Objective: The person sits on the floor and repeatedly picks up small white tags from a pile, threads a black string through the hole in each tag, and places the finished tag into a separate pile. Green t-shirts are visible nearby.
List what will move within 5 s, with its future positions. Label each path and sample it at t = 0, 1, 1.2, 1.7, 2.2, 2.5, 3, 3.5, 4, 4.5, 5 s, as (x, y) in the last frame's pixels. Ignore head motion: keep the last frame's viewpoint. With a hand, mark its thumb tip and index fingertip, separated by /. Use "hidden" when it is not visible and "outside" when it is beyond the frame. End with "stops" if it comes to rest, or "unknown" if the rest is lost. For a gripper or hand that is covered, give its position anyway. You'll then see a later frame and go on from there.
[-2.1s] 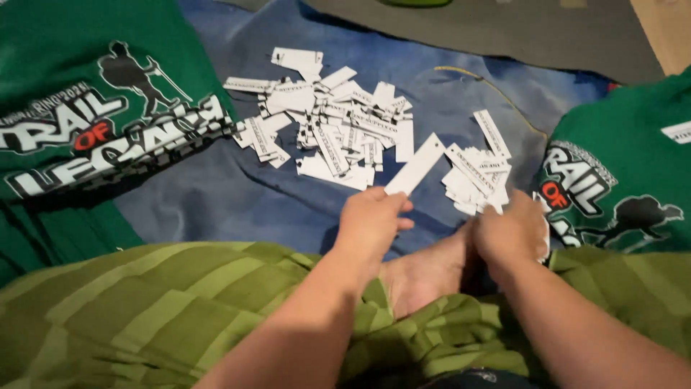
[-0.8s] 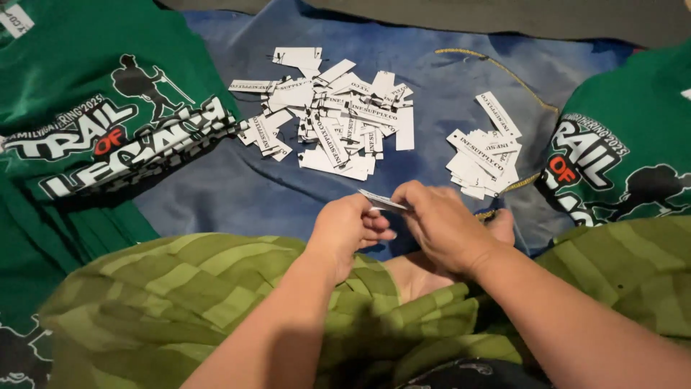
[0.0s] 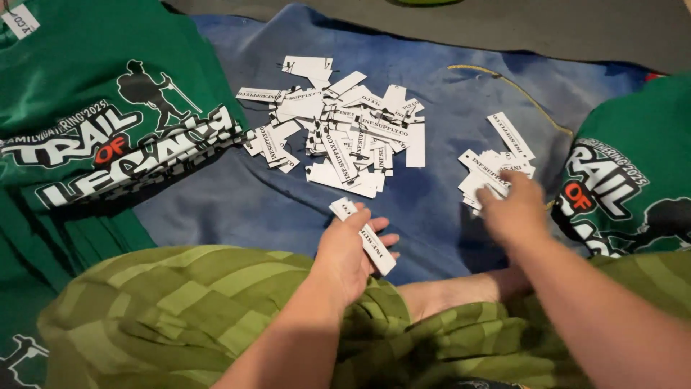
stack of white tags: (365, 237) (366, 226) (366, 225) (380, 224) (404, 202) (395, 214) (389, 216) (381, 226) (383, 237) (395, 211) (388, 184)
small bunch of loose white tags: (493, 177) (482, 177) (456, 183) (376, 193) hidden hidden hidden hidden hidden hidden hidden
loose white tag: (510, 136) (510, 136) (510, 136) (510, 136) (510, 136) (510, 136) (489, 129) (384, 199) hidden hidden hidden
left hand: (363, 210)/(357, 207) (371, 205)/(377, 201) (384, 201)/(372, 200) (377, 192)/(369, 193) (397, 170)/(383, 176) (391, 204)/(394, 191) (386, 208)/(389, 191) (364, 186)/(385, 193) (392, 221)/(379, 200) (394, 179)/(386, 169) (346, 150)/(363, 141)
right hand: (481, 191)/(502, 178) (471, 191)/(492, 166) (435, 191)/(463, 170) (373, 235)/(382, 199) (420, 182)/(415, 179) (477, 164)/(484, 150) (473, 160)/(472, 161) (392, 231)/(394, 236) (385, 216)/(377, 187) (409, 187)/(400, 184) (428, 186)/(422, 172)

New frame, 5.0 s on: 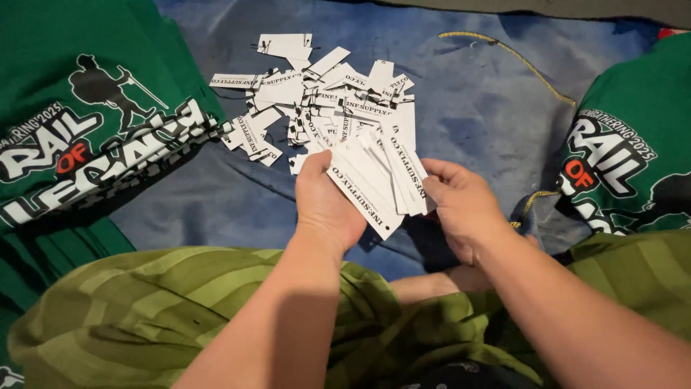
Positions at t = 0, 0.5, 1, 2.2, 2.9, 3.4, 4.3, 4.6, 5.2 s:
stack of white tags: (378, 180) (396, 183) (402, 170) (414, 181) (396, 204) (403, 192) (415, 174) (511, 152) (493, 157)
left hand: (328, 147)/(349, 133) (374, 145)/(372, 135) (397, 160)/(391, 150) (410, 202)/(389, 160) (393, 214)/(405, 195) (378, 208)/(380, 197) (384, 211)/(370, 175) (379, 221)/(366, 188) (352, 198)/(337, 179)
right hand: (422, 180)/(416, 163) (403, 181)/(408, 177) (411, 176)/(415, 168) (413, 208)/(414, 181) (411, 197)/(390, 163) (414, 196)/(392, 163) (457, 192)/(441, 185) (513, 179)/(509, 175) (485, 176)/(510, 148)

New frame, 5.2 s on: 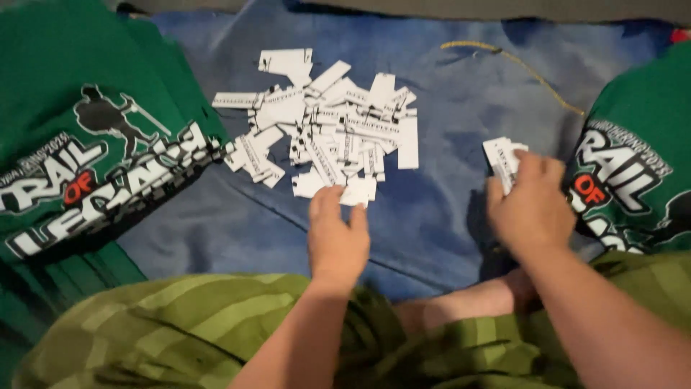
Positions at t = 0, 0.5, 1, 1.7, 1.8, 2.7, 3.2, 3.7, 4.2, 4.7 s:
stack of white tags: (505, 160) (517, 172) stops
pile of white tags with black strings: (326, 128) (317, 122) (310, 121) (311, 138) (303, 138) (305, 138) (300, 136) (312, 155) stops
left hand: (358, 210)/(343, 190) (325, 171)/(299, 181) (330, 153)/(299, 167) (318, 176)/(294, 185) (296, 183)/(284, 176) (350, 163)/(314, 143) (380, 187)/(385, 169) (361, 185)/(363, 167) (384, 207)/(393, 183) (375, 214)/(386, 205)
right hand: (496, 183)/(522, 153) (391, 143)/(401, 114) (367, 173)/(365, 139) (372, 197)/(356, 164) (383, 178)/(371, 151) (390, 114)/(391, 119) (379, 195)/(380, 195) (395, 172)/(392, 186) (431, 185)/(425, 190) (464, 169)/(457, 165)

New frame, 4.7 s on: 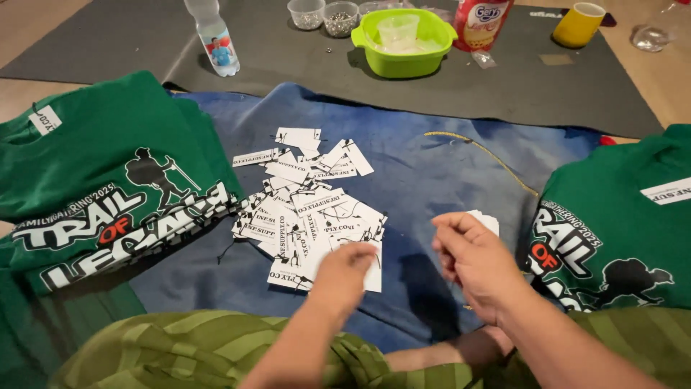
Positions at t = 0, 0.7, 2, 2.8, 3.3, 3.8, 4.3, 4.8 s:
white tag with black string: hidden hidden hidden hidden hidden hidden (409, 324) (422, 345)
left hand: (366, 263)/(376, 256) (406, 284)/(410, 292) (323, 176)/(318, 178) (363, 211)/(357, 197) (372, 206)/(377, 203) (406, 215)/(412, 216) (386, 248)/(381, 236) (399, 299)/(402, 289)
right hand: (440, 230)/(435, 226) (418, 296)/(413, 289) (409, 244)/(404, 247) (417, 240)/(411, 242) (400, 296)/(395, 287) (404, 312)/(392, 288) (431, 279)/(422, 282) (411, 295)/(405, 299)

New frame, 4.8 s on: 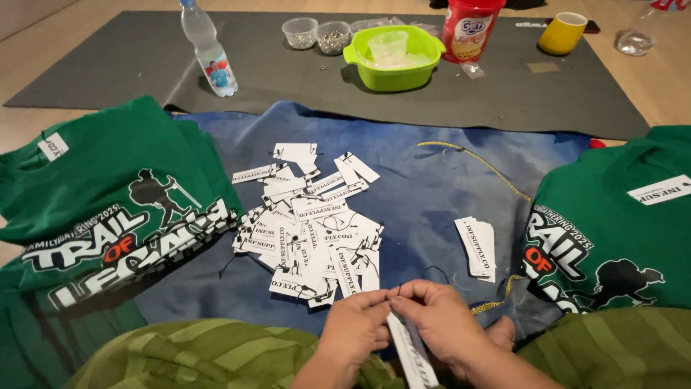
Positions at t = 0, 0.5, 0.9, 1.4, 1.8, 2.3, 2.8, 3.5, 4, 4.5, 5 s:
white tag with black string: (411, 351) (385, 325) (404, 347) (377, 334) (401, 320) (388, 304) (377, 288) (390, 305) (383, 304) (370, 305) (365, 301)
left hand: (387, 307)/(391, 298) (355, 298)/(364, 289) (382, 300)/(392, 301) (366, 298)/(369, 287) (374, 278)/(384, 274) (382, 273)/(391, 261) (362, 244)/(387, 274) (362, 271)/(365, 269) (365, 273)/(372, 275) (368, 262)/(377, 276) (361, 265)/(372, 272)
right hand: (398, 302)/(393, 307) (430, 272)/(452, 267) (385, 295)/(385, 305) (387, 300)/(392, 312) (389, 288)/(380, 293) (400, 272)/(395, 280) (386, 259)/(382, 268) (385, 280)/(387, 280) (390, 273)/(390, 282) (374, 272)/(375, 279) (378, 266)/(378, 277)

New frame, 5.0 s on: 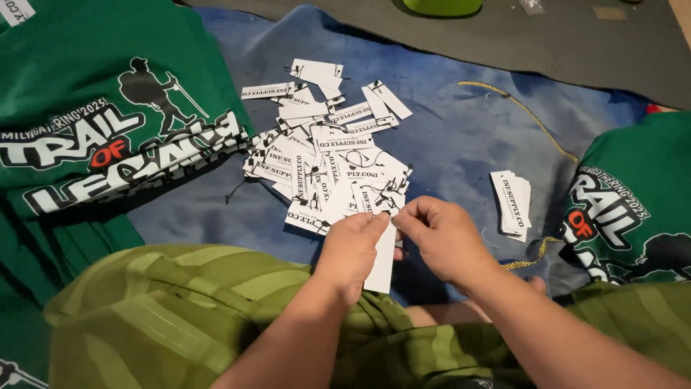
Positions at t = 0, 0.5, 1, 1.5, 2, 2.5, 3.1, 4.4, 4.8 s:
white tag with black string: (381, 255) (379, 258) (385, 258) (377, 253) (383, 262) (377, 281) (388, 273) (355, 182) (341, 193)
left hand: (383, 216)/(390, 225) (380, 215)/(389, 224) (390, 210)/(402, 234) (384, 208)/(387, 216) (385, 209)/(386, 220) (398, 237)/(398, 249) (390, 224)/(391, 224) (378, 212)/(354, 175) (397, 242)/(398, 227)
right hand: (403, 221)/(400, 232) (400, 225)/(400, 237) (394, 227)/(394, 235) (396, 225)/(394, 233) (400, 231)/(399, 234) (396, 232)/(401, 240) (394, 237)/(395, 231) (432, 230)/(428, 225) (422, 259)/(419, 250)

